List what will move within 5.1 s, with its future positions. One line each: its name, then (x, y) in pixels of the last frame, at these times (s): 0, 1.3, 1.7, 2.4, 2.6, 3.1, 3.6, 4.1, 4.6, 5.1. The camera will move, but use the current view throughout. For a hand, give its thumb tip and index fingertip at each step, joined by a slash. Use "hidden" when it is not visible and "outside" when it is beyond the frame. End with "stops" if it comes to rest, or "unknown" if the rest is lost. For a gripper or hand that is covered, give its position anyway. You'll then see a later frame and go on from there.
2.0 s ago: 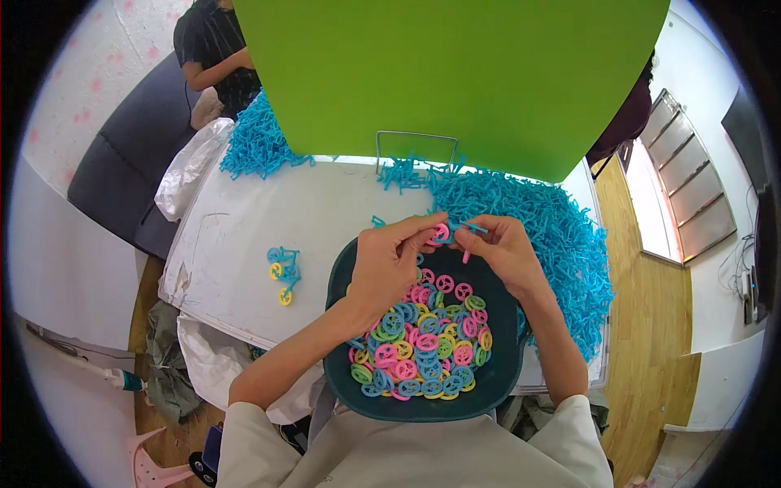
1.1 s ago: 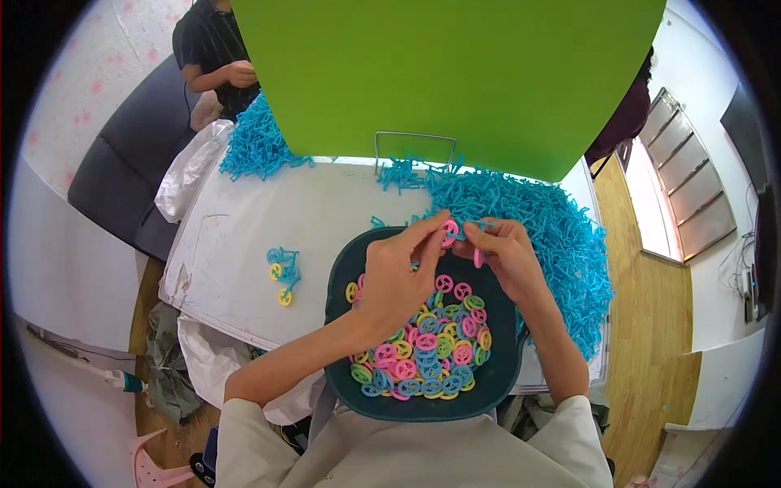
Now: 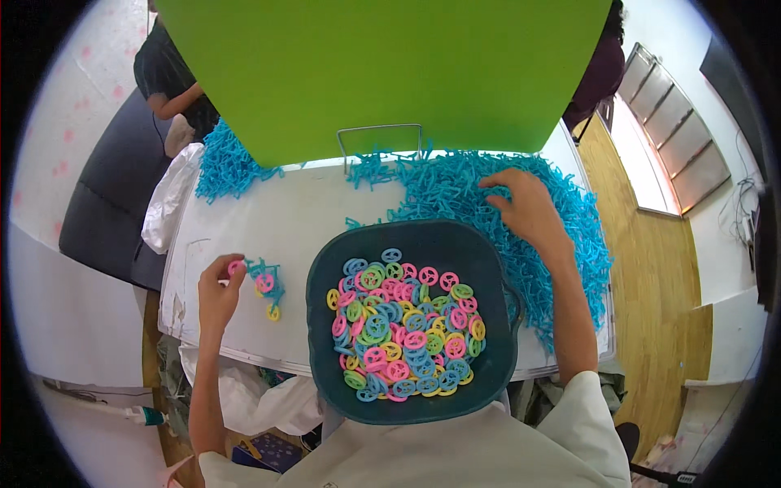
blue toy bicycle frame: hidden (423, 209) (429, 216) (430, 226) (432, 224) (440, 222) (438, 220) (441, 223) (438, 224) (425, 221)
light blue toy wheel: hidden (390, 217) (396, 220) (396, 225) (400, 230) (416, 224) (415, 225) (418, 226) (415, 225) (398, 224)
left hand: (241, 269)/(241, 255) (387, 210)/(390, 206) (391, 213)/(397, 212) (385, 222)/(387, 220) (390, 224)/(395, 221) (398, 230)/(408, 204) (399, 237)/(407, 208) (402, 232)/(410, 207) (402, 236)/(403, 212) (396, 230)/(398, 210)
right hand: (493, 201)/(486, 183) (439, 210)/(428, 199) (430, 224)/(424, 210) (426, 235)/(425, 227) (425, 232)/(425, 226) (432, 221)/(422, 228) (425, 226)/(418, 224) (427, 230)/(420, 230) (425, 223)/(414, 231) (419, 230)/(416, 211)

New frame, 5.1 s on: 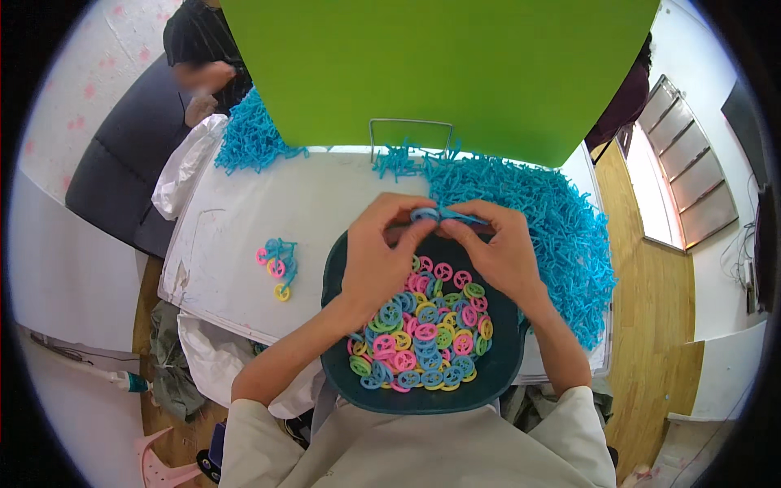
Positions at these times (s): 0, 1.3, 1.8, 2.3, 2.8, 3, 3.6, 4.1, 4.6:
blue toy bicycle frame: (451, 216) (470, 207) (468, 204) (451, 217) (451, 221) (450, 216) (454, 222) (381, 199) (273, 268)
light blue toy wheel: (425, 216) (478, 240) (474, 236) (469, 246) (463, 256) (455, 245) (457, 257) (385, 227) (331, 251)
light blue toy wheel: hidden hidden (439, 235) (423, 220) (426, 225) (425, 214) (438, 217) (368, 183) hidden
left hand: (423, 221)/(427, 202) (435, 286)/(435, 276) (431, 236)/(438, 223) (423, 216)/(427, 212) (423, 224)/(425, 218) (421, 213)/(427, 200) (430, 218)/(437, 200) (353, 179)/(371, 176) (271, 226)/(279, 213)
right hand: (445, 224)/(443, 206) (458, 220)/(445, 204) (455, 208)/(446, 201) (443, 226)/(439, 214) (443, 230)/(441, 203) (443, 224)/(441, 204) (451, 220)/(453, 214) (469, 203)/(457, 187) (506, 220)/(509, 208)

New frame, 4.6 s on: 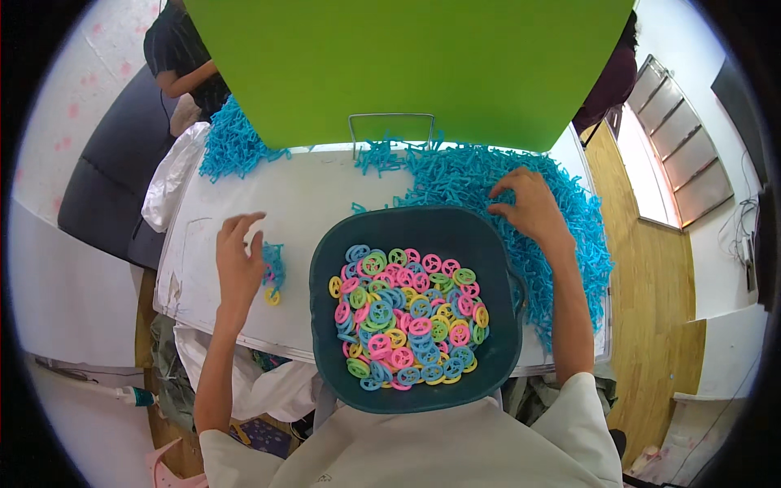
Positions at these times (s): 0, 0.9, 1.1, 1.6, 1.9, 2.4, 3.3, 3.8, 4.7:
light blue toy wheel: (318, 253) (253, 291) stops
left hand: (257, 231)/(264, 217) (420, 207)/(415, 202) (422, 207)/(419, 201) (409, 202)/(409, 200) (410, 205)/(408, 204) (407, 210)/(413, 198) (405, 205)/(411, 194) (406, 201)/(415, 183) (406, 209)/(416, 195)
right hand: (495, 209)/(498, 196) (433, 216)/(438, 192) (434, 222)/(436, 192) (431, 221)/(427, 197) (430, 216)/(425, 189) (439, 201)/(441, 168) (437, 215)/(434, 202) (434, 209)/(435, 193) (433, 215)/(428, 202)

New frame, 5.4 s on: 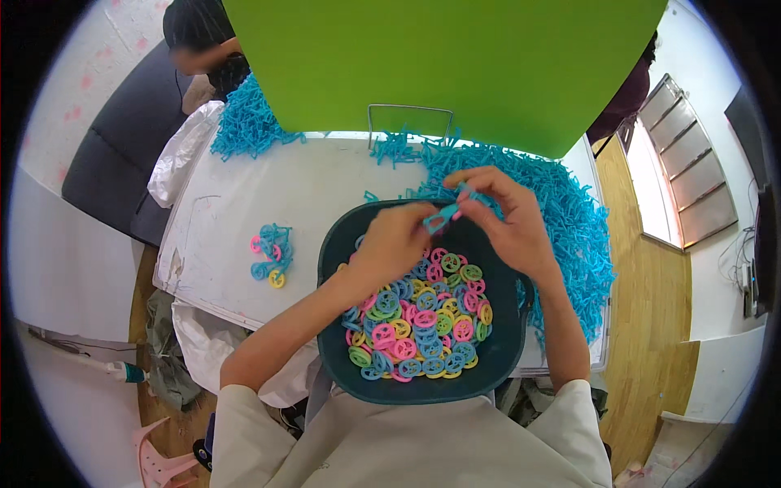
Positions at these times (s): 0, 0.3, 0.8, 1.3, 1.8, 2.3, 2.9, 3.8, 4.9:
blue toy bicycle frame: (450, 210) (450, 209) (456, 199) (449, 206) (449, 208) (459, 198) (472, 199) (457, 199) (458, 203)
pink toy wheel: (460, 211) (475, 208) (477, 198) (472, 204) (470, 207) (479, 212) (493, 203) (480, 211) (485, 217)
pink toy wheel: hidden hidden (425, 205) (422, 206) (420, 211) (430, 204) (449, 206) (432, 211) (426, 209)
left hand: (442, 240)/(444, 228) (435, 266)/(439, 250) (430, 199)/(429, 202) (421, 203)/(419, 202) (420, 208)/(421, 208) (424, 197)/(435, 186) (439, 210)/(448, 190) (425, 197)/(438, 184) (417, 216)/(432, 184)
right hand: (458, 206)/(459, 196) (452, 209)/(451, 195) (456, 199)/(458, 194) (454, 205)/(454, 202) (450, 209)/(454, 205) (446, 215)/(453, 213) (468, 189)/(461, 203) (444, 203)/(451, 206) (454, 208)/(451, 207)

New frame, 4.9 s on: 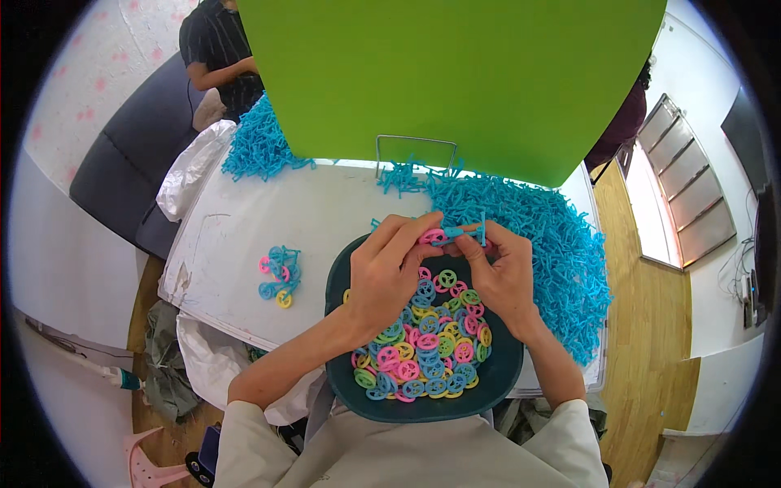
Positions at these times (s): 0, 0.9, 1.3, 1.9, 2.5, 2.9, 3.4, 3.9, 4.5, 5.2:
blue toy bicycle frame: (461, 232) (364, 204) (273, 261) stops
pink toy wheel: (486, 245) (388, 220) (277, 274) stops
pink toy wheel: (432, 238) (338, 210) (261, 269) stops
blue toy bicycle frame: hidden hidden hidden (529, 205) (464, 232) (458, 229) (455, 233) (456, 235) (464, 233) (463, 228)
light blue toy wheel: hidden hidden hidden hidden (438, 231) (421, 218) (429, 230) (429, 233) (440, 228) (444, 223)
left hand: (423, 244)/(437, 214) (345, 222)/(342, 211) (255, 260)/(251, 234) (423, 290)/(433, 275) (439, 224)/(442, 225) (419, 212)/(425, 215) (428, 225)/(426, 228) (428, 228)/(427, 234) (430, 227)/(445, 205) (437, 229)/(445, 205)
right hand: (457, 237)/(455, 236) (487, 216)/(483, 207) (500, 239)/(501, 222) (532, 183)/(521, 180) (461, 244)/(461, 214) (461, 237)/(460, 222) (456, 239)/(455, 228) (457, 235)/(455, 226) (461, 230)/(458, 225) (464, 224)/(457, 222)

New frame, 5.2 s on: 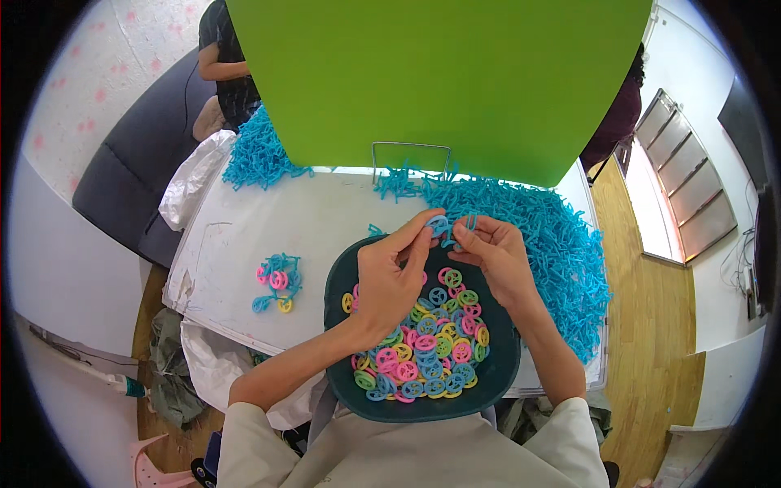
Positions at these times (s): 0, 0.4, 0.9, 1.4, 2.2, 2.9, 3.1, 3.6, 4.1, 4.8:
blue toy bicycle frame: (456, 231) (458, 224) (493, 223) (479, 219) (453, 231) (450, 230) (449, 238) (446, 237) (448, 245) (372, 220)
light blue toy wheel: (438, 226) (431, 234) (460, 236) (488, 238) (467, 251) (449, 261) (449, 263) (444, 266) (447, 277) (370, 247)
light blue toy wheel: hidden hidden hidden (422, 218) (424, 227) (425, 225) (429, 226) (426, 228) (431, 232) (359, 205)
left hand: (430, 232)/(438, 208) (436, 234)/(437, 218) (436, 301)/(443, 284) (424, 218)/(418, 207) (424, 224)/(425, 225) (421, 224)/(419, 216) (422, 225)/(428, 209) (420, 223)/(425, 213) (423, 229)/(428, 218) (351, 193)/(362, 191)
right hand: (457, 226)/(451, 224) (457, 225)/(458, 210) (473, 214)/(465, 206) (460, 223)/(461, 213) (442, 237)/(441, 213) (443, 238)/(441, 219) (446, 234)/(446, 221) (443, 240)/(445, 228) (444, 238)/(450, 233) (480, 217)/(473, 199)

